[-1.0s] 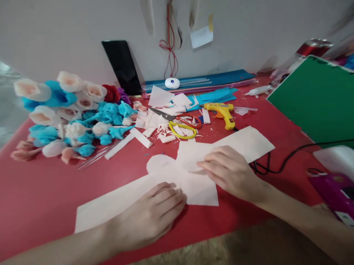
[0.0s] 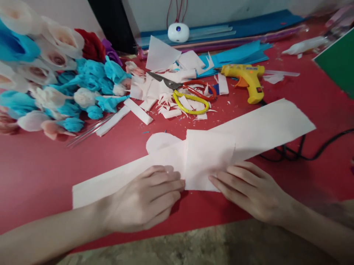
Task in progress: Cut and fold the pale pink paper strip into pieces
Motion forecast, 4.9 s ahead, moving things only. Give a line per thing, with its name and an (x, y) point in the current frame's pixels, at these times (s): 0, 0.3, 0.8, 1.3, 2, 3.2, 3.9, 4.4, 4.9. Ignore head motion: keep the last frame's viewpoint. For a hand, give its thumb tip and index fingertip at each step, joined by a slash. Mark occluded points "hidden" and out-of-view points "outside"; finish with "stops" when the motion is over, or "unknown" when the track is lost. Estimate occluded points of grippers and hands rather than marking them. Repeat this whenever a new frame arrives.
short folded pale pink paper piece: (209, 160) (209, 159) (210, 160) (210, 160) (210, 161) (210, 160) (209, 160) (209, 160) (209, 146)
left hand: (175, 198)/(182, 196) (168, 188)/(189, 182) (173, 189)/(190, 183) (172, 189)/(189, 184) (172, 191)/(191, 183) (172, 193)/(191, 182) (173, 193)/(191, 182) (175, 191)/(191, 183) (203, 179)/(224, 162)
right hand: (229, 188)/(211, 179) (231, 190)/(212, 180) (233, 193)/(211, 181) (234, 195)/(212, 183) (233, 193)/(213, 182) (230, 191)/(212, 181) (219, 202)/(217, 185) (226, 190)/(217, 189) (222, 190)/(221, 192)

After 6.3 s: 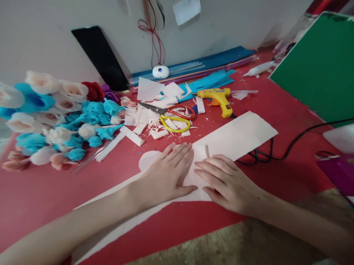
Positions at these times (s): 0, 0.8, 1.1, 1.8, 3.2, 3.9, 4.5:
short folded pale pink paper piece: (195, 171) (193, 170) (196, 170) (195, 171) (177, 183) (190, 159) (185, 146)
left hand: (197, 188)/(193, 151) (197, 188)/(192, 153) (196, 187)/(192, 154) (195, 185)/(181, 148) (177, 158)/(179, 163) (171, 152)/(181, 141) (176, 148)/(174, 162)
right hand: (206, 184)/(195, 174) (199, 168)/(194, 151) (196, 171)/(203, 148) (204, 153)/(200, 140) (199, 157)/(197, 155) (202, 135)/(207, 144) (201, 144)/(204, 148)

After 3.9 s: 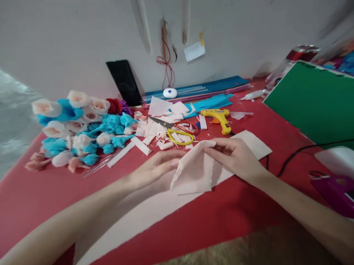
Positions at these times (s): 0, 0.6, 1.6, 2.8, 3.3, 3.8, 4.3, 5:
short folded pale pink paper piece: (194, 169) (190, 157) (201, 192) (196, 189) (199, 213) (196, 229) (194, 206) (220, 195)
left hand: (180, 161)/(186, 153) (182, 158)/(180, 171) (171, 169)/(183, 182) (169, 171)/(180, 177) (168, 171)/(188, 208) (175, 179)/(187, 225) (176, 180)/(194, 201) (174, 178)/(179, 209)
right hand: (204, 149)/(208, 157) (204, 156)/(206, 160) (216, 166)/(214, 173) (210, 166)/(211, 169) (227, 189)/(206, 201) (202, 199)/(206, 224) (202, 182)/(199, 184) (211, 175)/(213, 177)

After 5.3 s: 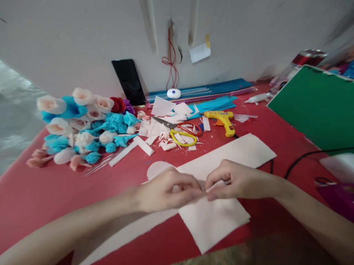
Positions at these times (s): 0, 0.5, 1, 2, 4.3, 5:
short folded pale pink paper piece: (213, 218) (211, 216) (205, 190) (212, 177) (146, 136) (146, 136)
left hand: (200, 193)/(199, 203) (204, 199)/(184, 208) (198, 174)/(193, 168) (193, 186)/(192, 204) (147, 214)/(159, 198) (143, 214)/(158, 198)
right hand: (207, 199)/(211, 202) (210, 188)/(217, 197) (213, 166)/(206, 170) (223, 157)/(210, 151) unknown

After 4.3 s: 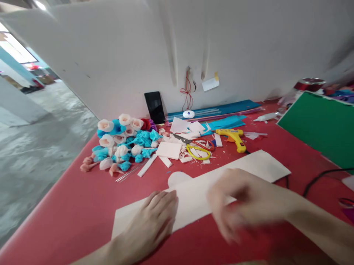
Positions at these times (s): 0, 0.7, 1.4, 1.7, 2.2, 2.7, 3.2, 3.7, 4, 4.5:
long pale pink paper strip: (194, 197) (194, 197) (194, 197) (194, 197) (194, 197) (191, 198) (198, 197) (203, 202) (191, 197) (175, 209)
rounded pale pink paper petal: (179, 179) (179, 179) (179, 179) (179, 179) (179, 179) (179, 179) (179, 179) (179, 179) (172, 177) (155, 186)
left hand: (171, 218)/(180, 205) (167, 218)/(179, 205) (167, 218)/(179, 204) (167, 217)/(180, 204) (165, 231)/(180, 223) (160, 233)/(174, 219) (151, 232)/(172, 215) (143, 198)/(152, 197) (155, 187)/(169, 184) (145, 182)/(160, 181)

